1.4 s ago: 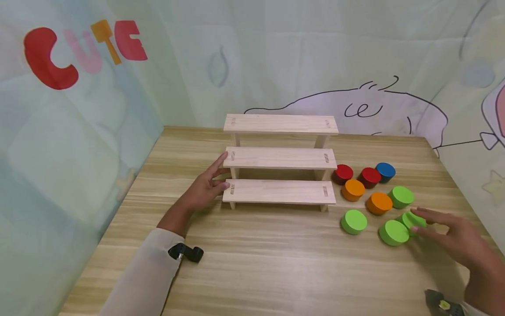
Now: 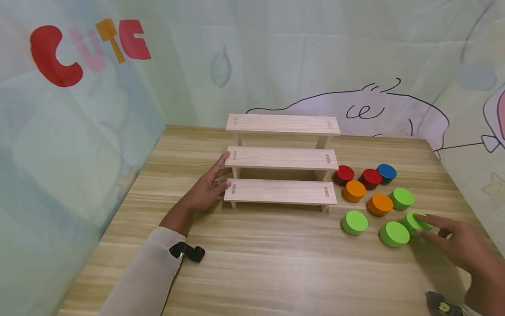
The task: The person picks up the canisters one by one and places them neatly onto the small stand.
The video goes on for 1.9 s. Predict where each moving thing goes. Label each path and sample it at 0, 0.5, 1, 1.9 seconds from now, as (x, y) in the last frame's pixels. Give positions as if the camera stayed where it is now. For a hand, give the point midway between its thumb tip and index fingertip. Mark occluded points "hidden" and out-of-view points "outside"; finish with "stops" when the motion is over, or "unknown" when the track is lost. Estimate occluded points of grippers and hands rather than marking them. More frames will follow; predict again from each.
green round canister: (417, 224) (431, 213) (422, 189) (373, 137)
right hand: (405, 221) (417, 211) (407, 187) (360, 137)

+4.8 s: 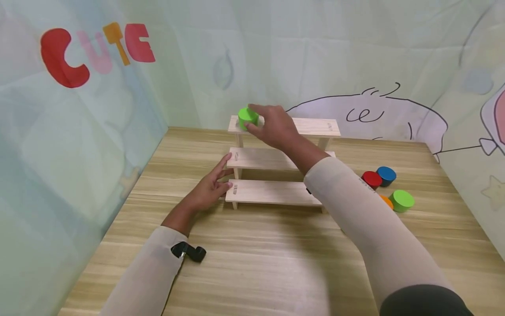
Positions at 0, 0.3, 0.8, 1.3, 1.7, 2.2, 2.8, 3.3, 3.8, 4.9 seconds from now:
right hand: (238, 117) (241, 115) (258, 125) (285, 140) (307, 156) (341, 176) (369, 205) (379, 224) (385, 226) (386, 237)

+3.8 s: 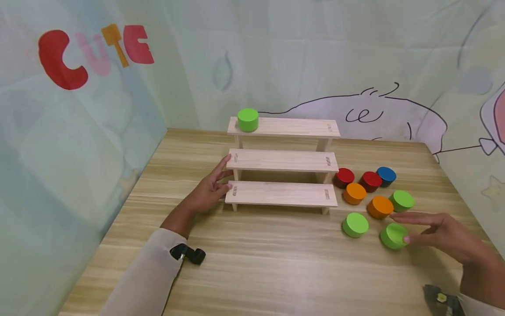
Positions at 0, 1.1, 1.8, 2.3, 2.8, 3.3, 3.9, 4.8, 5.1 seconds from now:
green round canister: (395, 236) (395, 237) (394, 236) (392, 234) (394, 233) (402, 231) (408, 201) (366, 143) (351, 130)
right hand: (385, 226) (386, 237) (385, 236) (385, 236) (386, 233) (394, 229) (399, 201) (359, 143) (343, 128)

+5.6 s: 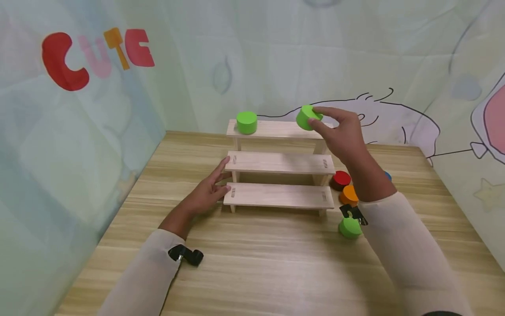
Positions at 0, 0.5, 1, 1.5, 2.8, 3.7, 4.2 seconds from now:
green round canister: (309, 118) (289, 120) (285, 124) stops
right hand: (301, 116) (279, 120) (275, 123) (275, 123) (295, 152) (315, 193) (327, 207)

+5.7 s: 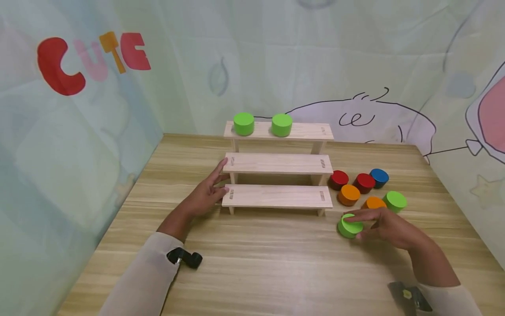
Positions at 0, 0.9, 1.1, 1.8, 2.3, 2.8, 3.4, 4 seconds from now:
green round canister: (350, 226) (349, 223) (350, 219) (362, 191) (364, 177) (359, 150) (343, 120) (322, 121)
right hand: (338, 228) (337, 223) (338, 217) (353, 191) (354, 178) (352, 148) (336, 117) (311, 118)

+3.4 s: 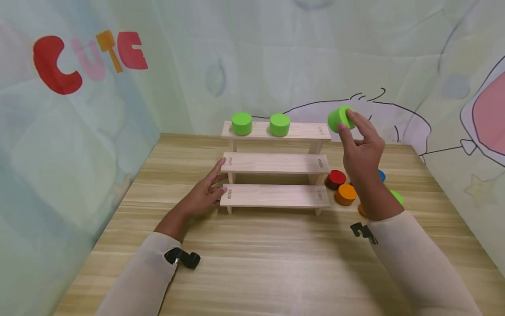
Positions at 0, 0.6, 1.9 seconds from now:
green round canister: (341, 119) (320, 121) (315, 126)
right hand: (333, 117) (309, 118) (303, 123)

